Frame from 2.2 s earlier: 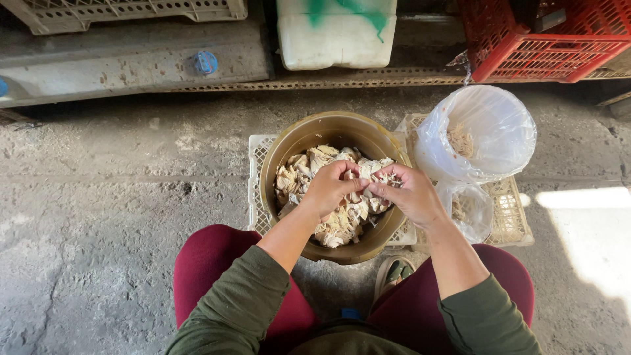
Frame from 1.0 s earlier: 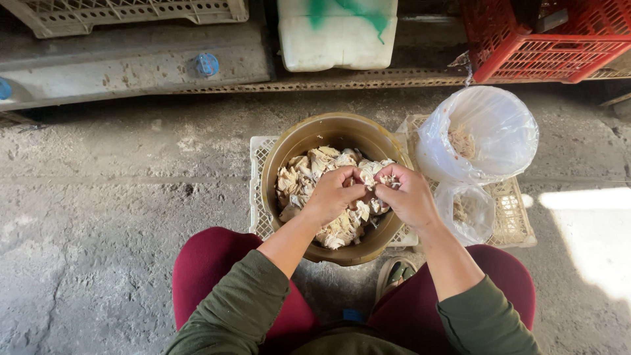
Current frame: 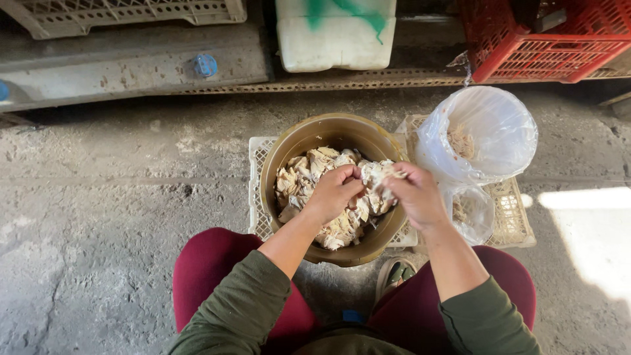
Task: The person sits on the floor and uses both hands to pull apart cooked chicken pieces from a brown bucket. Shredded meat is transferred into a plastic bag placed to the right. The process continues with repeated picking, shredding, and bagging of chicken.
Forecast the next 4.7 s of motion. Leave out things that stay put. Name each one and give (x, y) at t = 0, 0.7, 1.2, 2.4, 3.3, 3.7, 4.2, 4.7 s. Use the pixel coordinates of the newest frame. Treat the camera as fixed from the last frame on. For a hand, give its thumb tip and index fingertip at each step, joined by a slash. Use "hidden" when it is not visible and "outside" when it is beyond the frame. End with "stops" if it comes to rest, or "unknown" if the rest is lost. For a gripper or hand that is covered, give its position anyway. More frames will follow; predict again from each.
left hand: (361, 185)/(361, 186) (366, 186)/(367, 188) (365, 187)/(368, 190) (370, 190)/(369, 182) (367, 190)/(368, 186) (368, 191)/(369, 188) (362, 188)/(374, 179) (364, 182)/(366, 176)
right hand: (387, 179)/(384, 174) (378, 183)/(373, 178) (374, 188)/(372, 176) (378, 185)/(376, 179) (382, 180)/(381, 179) (377, 181)/(377, 180) (382, 174)/(380, 172) (373, 188)/(377, 181)

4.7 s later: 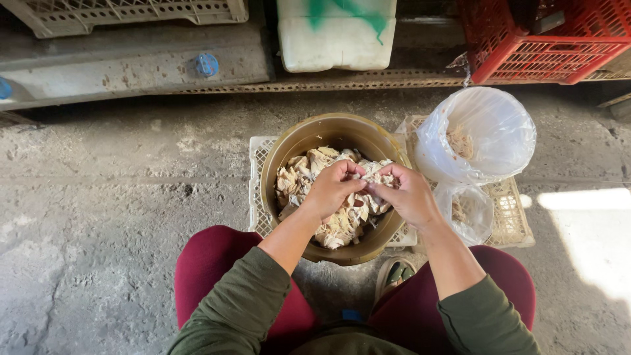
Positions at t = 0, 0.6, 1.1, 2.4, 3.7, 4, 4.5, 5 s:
cooked chicken piece: (369, 177) (372, 174) (370, 172) (370, 175) (370, 174) (369, 174) (369, 177) (355, 182)
right hand: (371, 187)/(374, 180) (384, 177)/(383, 173) (385, 176)/(386, 166) (376, 184)/(375, 174) (394, 176)/(390, 166) (375, 182)/(372, 173) (392, 171)/(394, 166) (498, 135)/(515, 118)

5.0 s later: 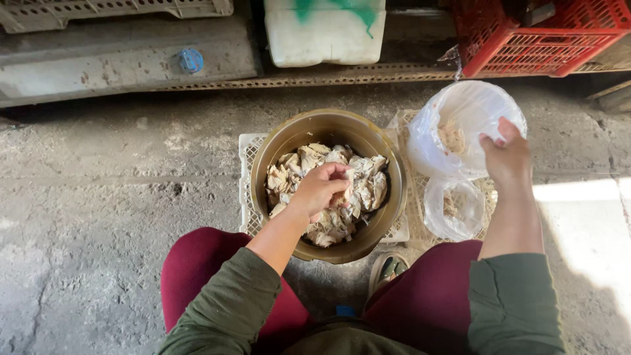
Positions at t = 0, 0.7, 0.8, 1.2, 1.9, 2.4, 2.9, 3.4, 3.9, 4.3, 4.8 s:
cooked chicken piece: (345, 180) (350, 176) (352, 173) (350, 173) (360, 172) (355, 173) (348, 174) (349, 170) (349, 173) (349, 173) (361, 171)
right hand: (487, 132)/(503, 115) (357, 185)/(356, 177) (364, 178)/(364, 172) (357, 176)/(358, 172) (368, 186)/(369, 187) (366, 182)/(363, 182) (357, 183)/(356, 178) (364, 183)/(365, 180) (362, 180)/(361, 171) (362, 182)/(361, 178) (382, 166)/(380, 167)

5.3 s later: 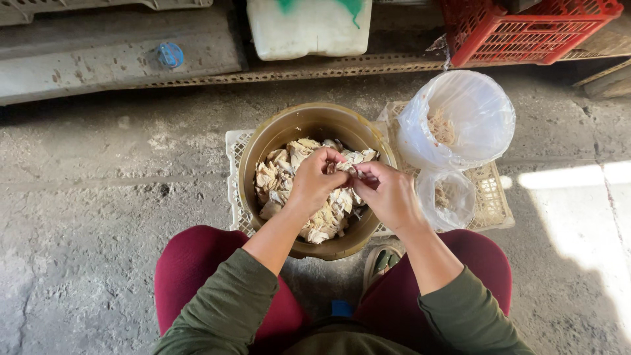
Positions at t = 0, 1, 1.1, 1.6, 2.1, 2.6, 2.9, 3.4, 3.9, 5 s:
cooked chicken piece: (347, 169) (350, 164) (350, 163) (354, 165) (351, 163) (348, 170) (350, 166) (354, 171) (358, 179) (356, 174)
left hand: (345, 176)/(343, 164) (350, 177)/(349, 172) (350, 176)/(349, 173) (347, 173)/(348, 167) (348, 177)/(350, 172) (345, 193)/(346, 182) (334, 187)/(347, 172) (344, 179)/(350, 169) (348, 186)/(350, 186) (348, 177)/(351, 179)
right hand: (356, 184)/(358, 170) (359, 168)/(357, 165) (360, 167)/(357, 165) (374, 159)/(369, 157) (358, 169)/(357, 165) (352, 178)/(346, 167) (353, 175)/(354, 164) (354, 175)/(352, 168) (356, 182)/(357, 181) (350, 186)/(357, 174)

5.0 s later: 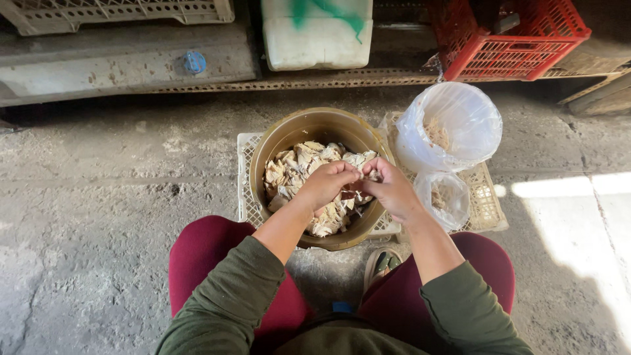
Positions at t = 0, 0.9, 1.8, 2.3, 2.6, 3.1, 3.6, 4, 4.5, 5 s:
cooked chicken piece: (362, 174) (363, 170) (361, 175) (362, 175) (366, 173) (362, 172) (366, 174) (360, 178) (505, 148) hidden
left hand: (355, 177)/(357, 178) (354, 178)/(354, 178) (354, 185)/(350, 181) (350, 182)/(351, 182) (352, 180)/(352, 184) (357, 180)/(355, 178) (353, 180)/(352, 178) (352, 178)/(350, 178) (342, 164)/(345, 168) (335, 164)/(337, 167)
right hand: (357, 184)/(363, 173) (364, 178)/(361, 172) (364, 177)/(360, 174) (360, 182)/(361, 174) (368, 179)/(366, 175) (364, 178)/(362, 172) (368, 176)/(367, 171) (352, 185)/(352, 173) (483, 135)/(499, 132) (408, 142)/(413, 130)

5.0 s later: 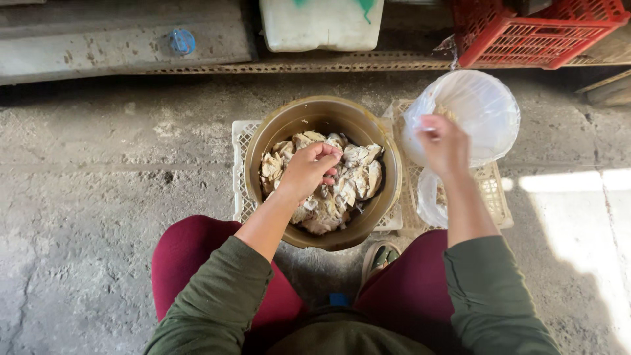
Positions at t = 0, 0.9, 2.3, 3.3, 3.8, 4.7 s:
pale cooked chicken chunk: hidden hidden hidden (344, 175) (355, 164) (360, 157)
left hand: (337, 156)/(339, 159) (313, 154)/(314, 154) (314, 152)/(311, 153) (312, 152)/(310, 154) (321, 156)/(319, 156) (342, 165)/(342, 162)
right hand: (418, 132)/(423, 119) (345, 198)/(337, 167) (352, 200)/(341, 175) (342, 171)/(337, 170) (350, 168)/(351, 167) (372, 159)/(370, 155)

